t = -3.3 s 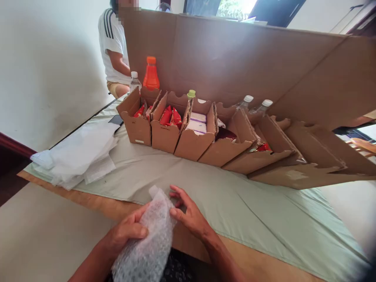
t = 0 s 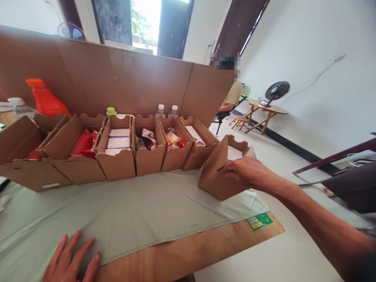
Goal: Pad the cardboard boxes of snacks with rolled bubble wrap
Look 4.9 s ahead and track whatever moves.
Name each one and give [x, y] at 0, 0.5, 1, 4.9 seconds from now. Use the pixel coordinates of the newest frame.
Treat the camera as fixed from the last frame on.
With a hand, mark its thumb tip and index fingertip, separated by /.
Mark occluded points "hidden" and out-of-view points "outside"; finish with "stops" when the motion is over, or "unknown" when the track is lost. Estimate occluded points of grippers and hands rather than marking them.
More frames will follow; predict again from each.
brown cardboard box with white carton: [225, 170] [176, 197] [191, 187] [173, 185]
left hand: [92, 255]/[94, 242] [90, 256]/[91, 244] [107, 254]/[110, 234] outside/[91, 271]
right hand: [229, 171]/[228, 176] [156, 167]/[157, 176] [183, 176]/[177, 177] [198, 197]/[198, 188]

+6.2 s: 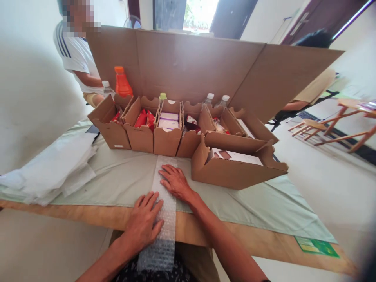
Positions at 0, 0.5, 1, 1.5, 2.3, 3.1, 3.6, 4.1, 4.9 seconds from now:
bubble wrap strip: [163, 211] [162, 210] [162, 191] [162, 189] [163, 190] [163, 203] [164, 194] [173, 227] [245, 148]
left hand: [158, 218]/[163, 202] [157, 217]/[161, 202] [134, 201]/[146, 192] [145, 206]/[151, 195] [152, 206]/[154, 200] [152, 211]/[156, 201] [147, 204]/[145, 193] [171, 235]/[177, 223] [156, 210]/[161, 204]
right hand: [161, 181]/[157, 173] [189, 219]/[172, 206] [175, 216]/[171, 209] [177, 210]/[177, 197] [173, 219]/[166, 213] [169, 213]/[163, 205] [171, 201]/[166, 194] [174, 237]/[173, 210] [260, 139]/[256, 141]

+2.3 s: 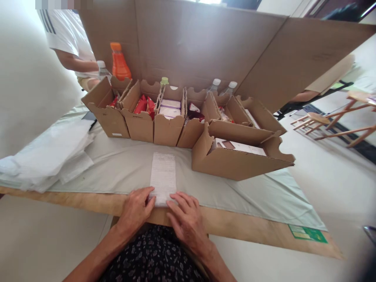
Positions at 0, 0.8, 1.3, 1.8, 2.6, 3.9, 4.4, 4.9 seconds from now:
brown cardboard box with white carton: [239, 153] [239, 153] [239, 153] [239, 153] [239, 153] [239, 153] [239, 153] [253, 157]
bubble wrap strip: [163, 180] [163, 192] [164, 184] [173, 215] [252, 138] [217, 147] [214, 149] [209, 149]
left hand: [152, 195]/[155, 190] [152, 200]/[156, 191] [147, 193]/[145, 183] [171, 223]/[177, 211] [156, 199]/[161, 194] [157, 195]/[162, 193] [175, 192]/[183, 181] [212, 175]/[207, 151]
right hand: [173, 208]/[166, 202] [169, 202]/[164, 194] [171, 191]/[166, 184] [174, 225]/[174, 200] [271, 127]/[264, 130] [218, 140]/[213, 140] [276, 187]/[273, 184] [258, 171]/[259, 165]

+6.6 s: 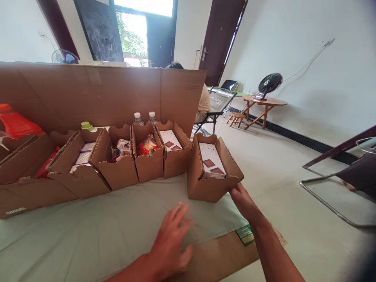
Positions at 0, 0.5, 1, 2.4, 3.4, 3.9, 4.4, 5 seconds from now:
brown cardboard box with white carton: [213, 171] [201, 148] [191, 141] stops
brown cardboard box with white carton: [175, 149] [175, 149] [175, 149] [164, 217] [144, 179] stops
bubble wrap strip: hidden hidden hidden hidden hidden outside outside [77, 259]
white snack carton with brown squares: [170, 140] [170, 140] [170, 140] [162, 213] [133, 172] stops
left hand: [183, 243]/[195, 222] [109, 255]/[119, 245] [112, 260]/[122, 249] outside/[123, 245] [62, 245]/[70, 220] outside outside/[6, 278] outside
right hand: [223, 186]/[215, 171] [207, 162]/[205, 154] [189, 157]/[187, 145] unknown

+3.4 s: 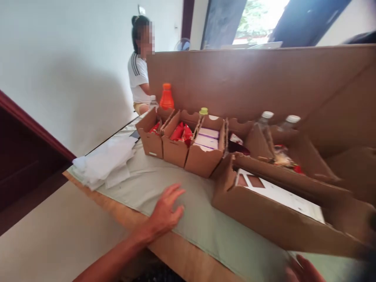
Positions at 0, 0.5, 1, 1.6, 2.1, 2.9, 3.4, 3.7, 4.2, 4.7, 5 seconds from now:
bubble wrap strip: hidden [93, 163] [149, 177] [190, 225] [189, 223] [193, 237] [193, 232] [191, 254] [206, 258] [307, 277] [294, 266]
white snack carton with brown squares: [277, 196] [277, 196] [277, 196] [277, 196] [277, 196] [277, 196] [277, 196] [277, 196] [277, 196] [288, 202] [291, 206]
left hand: [179, 204]/[185, 189] [96, 174]/[100, 173] [158, 202]/[163, 204] [173, 241]/[179, 236] [177, 243]/[180, 229] [178, 245]/[185, 244] [179, 243]/[179, 234] [192, 255]/[195, 249] [203, 254]/[202, 248] [271, 189]/[257, 184] [269, 192]/[250, 194]

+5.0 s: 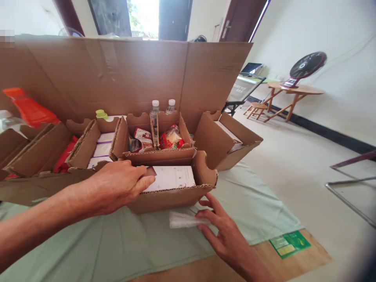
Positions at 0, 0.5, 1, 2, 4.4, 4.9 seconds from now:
bubble wrap strip: [188, 221] [195, 223] [151, 165] [227, 195] [79, 175] outside
left hand: [149, 178]/[144, 185] [147, 172]/[144, 181] [123, 201]/[131, 198] [130, 208]/[125, 185] unknown
right hand: [202, 222]/[196, 222] [211, 226]/[206, 226] [157, 161]/[156, 160] [200, 185]/[194, 180] [98, 175]/[99, 184] outside

